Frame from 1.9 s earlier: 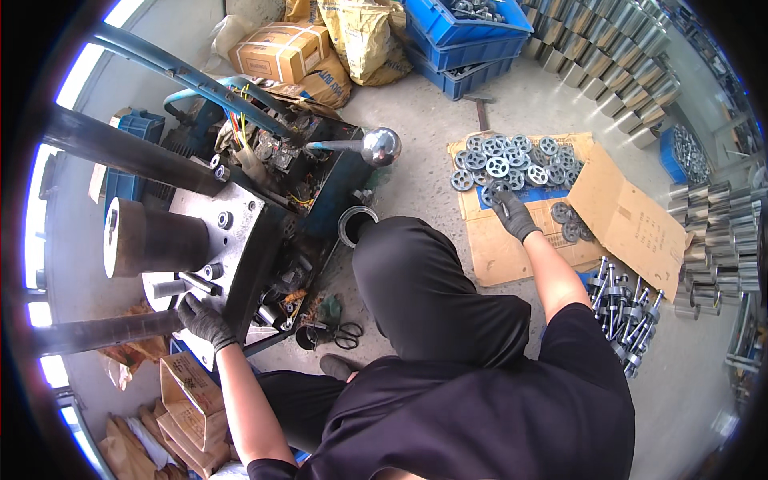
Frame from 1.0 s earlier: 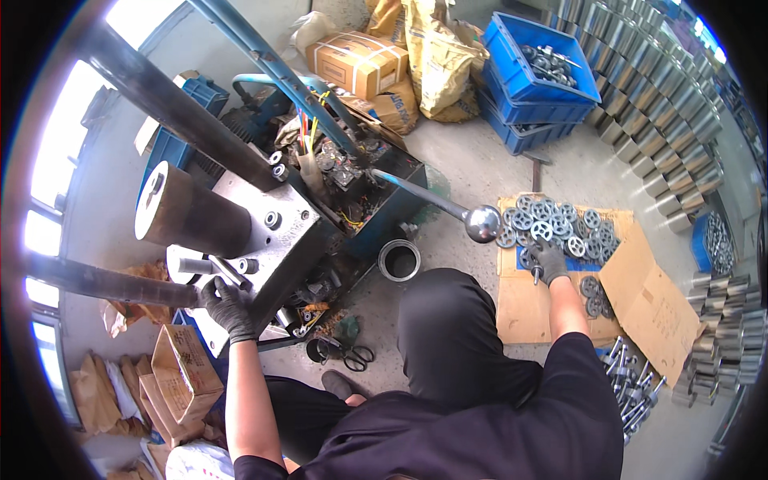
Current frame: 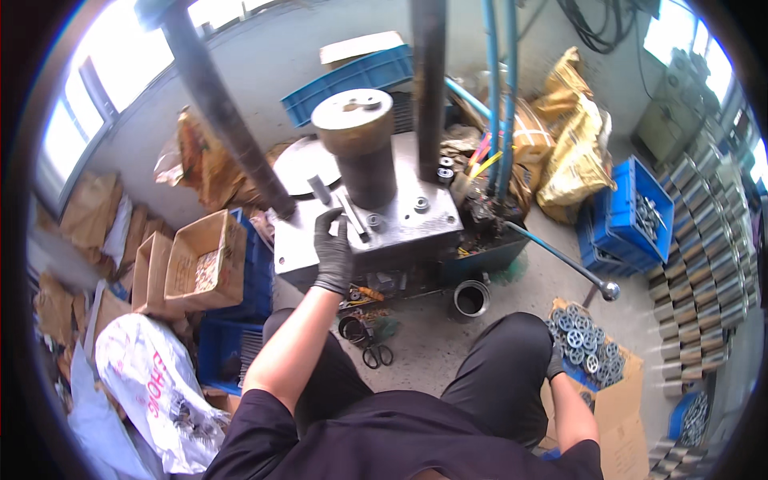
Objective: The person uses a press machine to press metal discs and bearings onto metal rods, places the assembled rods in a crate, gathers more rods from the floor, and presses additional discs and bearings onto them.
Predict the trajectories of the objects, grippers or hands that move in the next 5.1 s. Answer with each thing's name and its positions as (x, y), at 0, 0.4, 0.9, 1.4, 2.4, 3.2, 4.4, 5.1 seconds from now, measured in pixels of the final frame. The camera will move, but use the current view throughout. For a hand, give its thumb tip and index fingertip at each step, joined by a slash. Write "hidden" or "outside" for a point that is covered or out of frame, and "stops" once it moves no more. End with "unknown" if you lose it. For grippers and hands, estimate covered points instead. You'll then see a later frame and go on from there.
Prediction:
metal rod with spoked disc: (534, 309) (516, 264) (400, 288) (394, 273) (377, 265) (320, 81) (355, 73) (358, 76)
steel sleeve tube: (352, 216) (352, 216) (352, 216) (350, 214) (342, 193) (310, 23) (356, 19) (361, 17)
blue press lever with ball knob: (562, 258) (562, 258) (562, 258) (562, 258) (562, 258) (562, 258) (545, 247) (538, 271)
left hand: (347, 220)/(342, 213) (433, 298)/(431, 277) (420, 309)/(427, 311) (410, 284)/(419, 286) (387, 265)/(391, 265) (336, 87)/(332, 81) (368, 75)/(361, 77) (363, 59)/(351, 54)
right hand: (547, 338)/(543, 334) (499, 274)/(501, 250) (455, 290)/(466, 285) (459, 294)/(459, 290) (468, 314)/(468, 309) (443, 322)/(440, 291) (575, 274)/(569, 260) (550, 338)/(555, 331)

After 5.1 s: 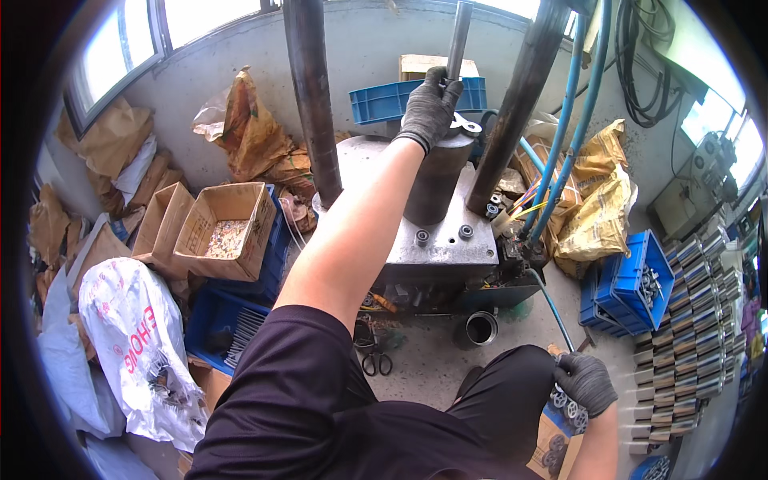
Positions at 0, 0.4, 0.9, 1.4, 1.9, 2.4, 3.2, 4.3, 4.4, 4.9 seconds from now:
steel sleeve tube: (458, 41) (458, 40) (458, 41) (458, 42) (458, 43) (458, 45) (458, 45) (450, 54) stops
blue press lever with ball knob: (556, 314) (556, 314) (556, 313) (556, 315) (556, 315) (559, 314) (567, 301) (560, 314) (561, 315) (563, 308)
left hand: (462, 85)/(448, 76) (456, 98)/(446, 74) (456, 98)/(447, 74) (455, 98)/(446, 74) (458, 99)/(447, 75) (457, 98)/(447, 80) (453, 88)/(448, 79) (441, 90)/(449, 83) stops
right hand: (557, 373)/(562, 369) (560, 373)/(562, 369) (562, 371)/(561, 367) (560, 369)/(564, 367) (561, 369)/(566, 366) (570, 360)/(572, 354) (600, 334)/(595, 318) (568, 369)/(569, 366) (570, 368)/(570, 364) (577, 356)/(575, 345)

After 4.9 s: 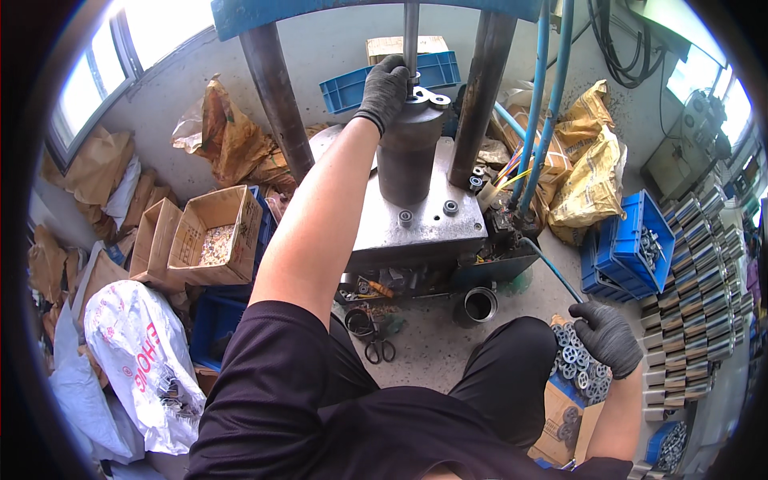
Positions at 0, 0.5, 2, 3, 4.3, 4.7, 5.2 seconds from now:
blue press lever with ball knob: (559, 276) (559, 273) (578, 208) (575, 249) (576, 270) stops
small ball bearing: hidden hidden hidden hidden (445, 258) (456, 240) (455, 227)
left hand: (404, 71)/(414, 65) (405, 71)/(415, 66) (386, 53)/(393, 61) (407, 220)/(405, 215) (440, 247)/(442, 235) (407, 70)/(390, 64) (423, 86)/(410, 71)
right hand: (577, 325)/(575, 314) (584, 318)/(581, 305) (611, 134)/(613, 130) (617, 234)/(618, 228) (447, 269)/(449, 253) (452, 252)/(460, 240) (451, 236)/(454, 223)

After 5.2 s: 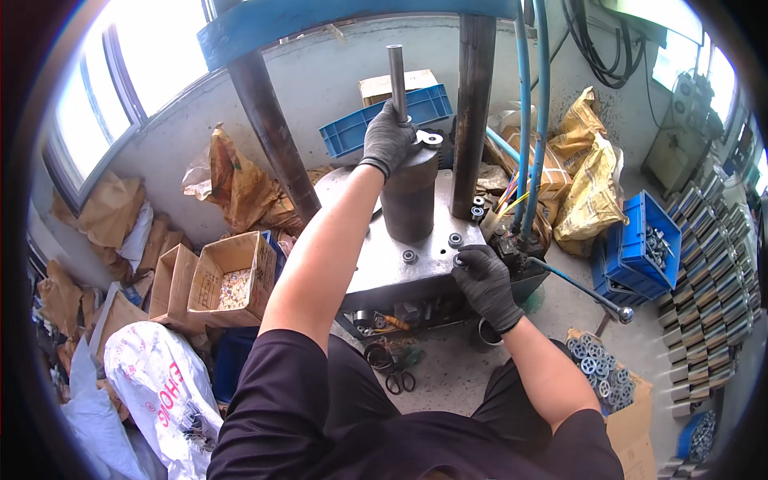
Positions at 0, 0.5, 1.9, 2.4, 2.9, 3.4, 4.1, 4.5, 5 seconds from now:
metal rod with spoked disc: (406, 132) (406, 131) (405, 117) (413, 115) (409, 115) (411, 118) (420, 109) stops
steel sleeve tube: (397, 80) (399, 81) (344, 71) (365, 62) (361, 55) (368, 49) (418, 38) (417, 43) (411, 35)
blue press lever with ball knob: (578, 286) (578, 286) (578, 286) (574, 281) (576, 225) (577, 224) (579, 253) (573, 278) (565, 287)
small ball bearing: (458, 260) (429, 137) (422, 145) stops
left hand: (415, 125)/(402, 112) (412, 123)/(401, 112) (399, 97)/(386, 92) (410, 99)/(398, 92) (408, 95)/(396, 88) (415, 93)/(398, 86) (429, 85)/(419, 80) stops
right hand: (456, 269)/(458, 256) (435, 144)/(437, 134) (442, 173)/(438, 158) (597, 300)/(597, 295) (593, 153)/(599, 144) (597, 155)/(595, 144) (610, 209)/(609, 194) (604, 289)/(599, 270) (592, 330)/(584, 320)

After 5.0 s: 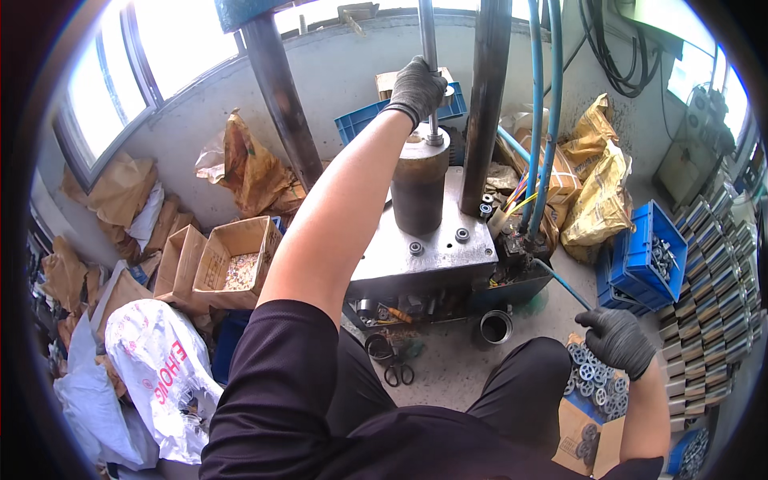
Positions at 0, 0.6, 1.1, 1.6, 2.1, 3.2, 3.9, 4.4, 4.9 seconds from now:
blue press lever with ball knob: (568, 288) (569, 298) (570, 295) (569, 290) (579, 242) (563, 292) (562, 291) (566, 289) (581, 242)
right hand: (592, 332)/(584, 322) (585, 351)/(584, 347) (589, 342)/(584, 332) (592, 325)/(588, 315) (618, 179)/(617, 164) (584, 341)/(580, 334) (585, 340)/(580, 330) (598, 312)/(595, 303) (623, 179)/(623, 170)

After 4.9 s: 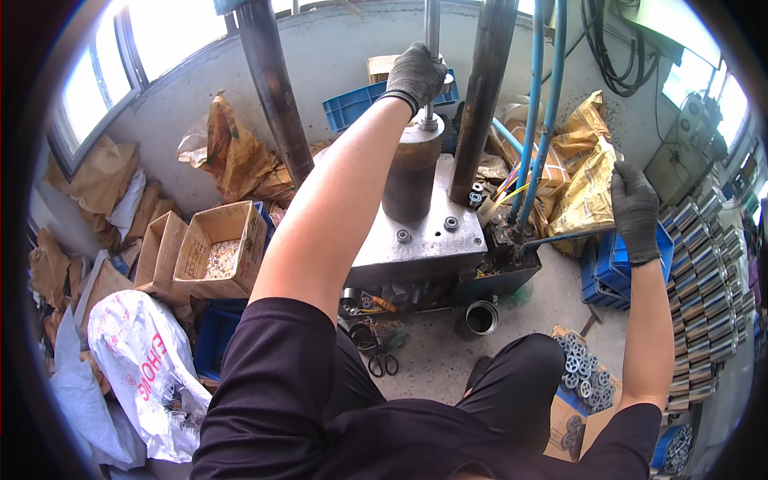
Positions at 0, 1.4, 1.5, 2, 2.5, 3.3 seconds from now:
metal rod with spoked disc: (430, 92) (430, 93) (430, 92) (430, 93) (430, 93) (432, 211)
steel sleeve tube: (432, 26) (433, 26) (432, 26) (433, 27) (432, 28) (340, 172)
blue press lever with ball knob: (575, 235) (557, 284) (556, 285) (557, 288) (571, 264) (573, 230)
small ball bearing: (428, 124) (428, 124) (428, 124) (428, 124) (428, 124) (457, 223)
left hand: (444, 72)/(428, 62) (445, 73)/(428, 62) (445, 73)/(428, 62) (443, 72)/(427, 62) (442, 71)/(428, 64) (434, 196)/(421, 174)
right hand: (620, 175)/(619, 167) (577, 334)/(572, 325) (577, 334)/(573, 324) (575, 341)/(571, 332) (609, 245)/(609, 239) (603, 164)/(605, 164)

